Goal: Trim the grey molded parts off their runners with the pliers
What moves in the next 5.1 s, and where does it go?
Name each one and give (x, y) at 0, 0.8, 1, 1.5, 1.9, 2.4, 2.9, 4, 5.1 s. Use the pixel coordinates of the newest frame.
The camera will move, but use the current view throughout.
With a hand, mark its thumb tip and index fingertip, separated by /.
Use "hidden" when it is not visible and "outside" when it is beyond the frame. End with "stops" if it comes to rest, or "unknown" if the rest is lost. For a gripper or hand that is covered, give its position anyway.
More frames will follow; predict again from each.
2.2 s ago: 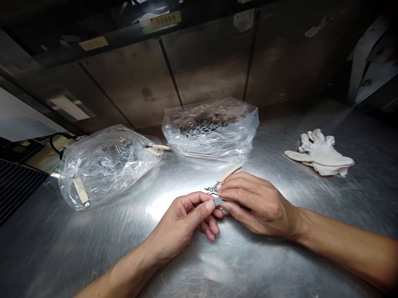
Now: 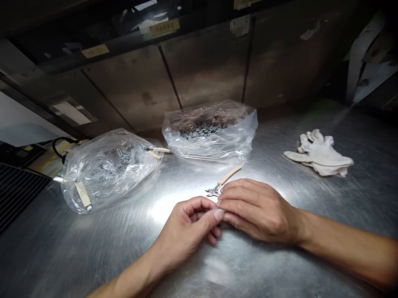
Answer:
stack of small grey molded parts: hidden (217, 205) (217, 206) (218, 206) (221, 208) (221, 212) (220, 210) (220, 213) (220, 215)
left hand: (226, 211)/(222, 217) (220, 204)/(225, 220) (219, 203)/(224, 220) (217, 201)/(224, 221) (220, 210)/(227, 228) (221, 215)/(227, 236) (220, 213)/(227, 235) (219, 211)/(224, 237) (216, 208)/(223, 237)
right hand: (226, 217)/(218, 208) (224, 212)/(218, 207) (225, 211)/(218, 206) (225, 211)/(215, 205) (227, 208)/(226, 216) (229, 215)/(219, 213) (227, 217)/(218, 212) (226, 218)/(217, 212) (227, 221)/(217, 214)

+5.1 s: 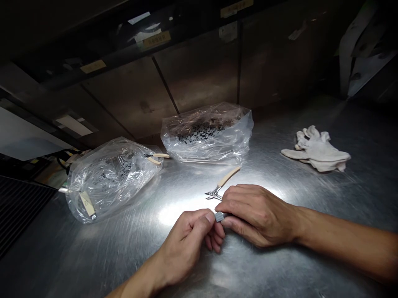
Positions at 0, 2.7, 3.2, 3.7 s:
left hand: (215, 211)/(224, 239) (199, 187)/(202, 185) (183, 187)/(181, 178) (201, 194)/(193, 178)

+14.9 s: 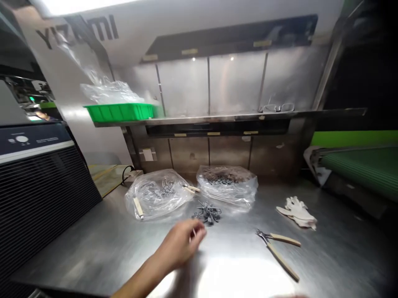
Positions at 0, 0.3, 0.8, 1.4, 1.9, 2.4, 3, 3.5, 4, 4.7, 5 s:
grey runner with molded parts: hidden hidden (222, 209) (221, 215) (225, 217) (226, 213) (226, 217) (227, 219) (230, 219) stops
bunch of grey molded runners: (210, 215) (209, 219) (219, 219) (221, 221) (229, 231) stops
left hand: (205, 245)/(204, 235) (205, 226)/(208, 220) (216, 214)/(212, 209) (217, 217)/(220, 211) (219, 217)/(222, 219) (226, 218)/(221, 213) (227, 222)/(225, 219) (225, 219)/(223, 217) (227, 222)/(225, 216) (226, 221)/(223, 217) (229, 223)/(226, 222)
right hand: (250, 287)/(244, 275) (214, 212)/(212, 206) (230, 208)/(225, 208) (229, 220)/(223, 218) (228, 221)/(224, 213) (229, 211)/(225, 207) (230, 216)/(225, 215) (228, 224)/(226, 218) (230, 222)/(229, 229) (230, 224)/(227, 215) (230, 223)/(228, 226)

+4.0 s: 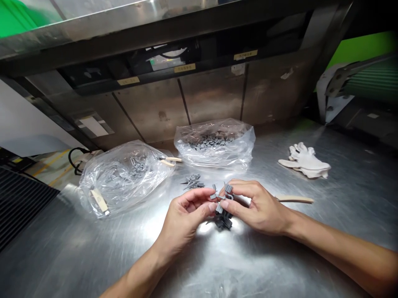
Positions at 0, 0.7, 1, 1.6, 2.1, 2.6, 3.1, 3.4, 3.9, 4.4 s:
grey runner with molded parts: (222, 197) (223, 200) (222, 201) (222, 204) (219, 199) (223, 203) (225, 201) (226, 200) (243, 172) (236, 178)
left hand: (218, 204)/(215, 193) (217, 203)/(212, 196) (221, 205)/(217, 201) (220, 208)/(220, 201) (212, 200)/(211, 196) (217, 203)/(216, 198) (217, 205)/(216, 201) (217, 205)/(215, 201) (197, 186)/(195, 180) (204, 192)/(201, 188)
right hand: (223, 202)/(222, 210) (223, 207)/(217, 194) (223, 204)/(221, 207) (223, 205)/(224, 212) (220, 200)/(222, 199) (219, 203)/(221, 207) (222, 198)/(223, 204) (225, 194)/(225, 197) (237, 169)/(236, 172) (234, 175)/(232, 178)

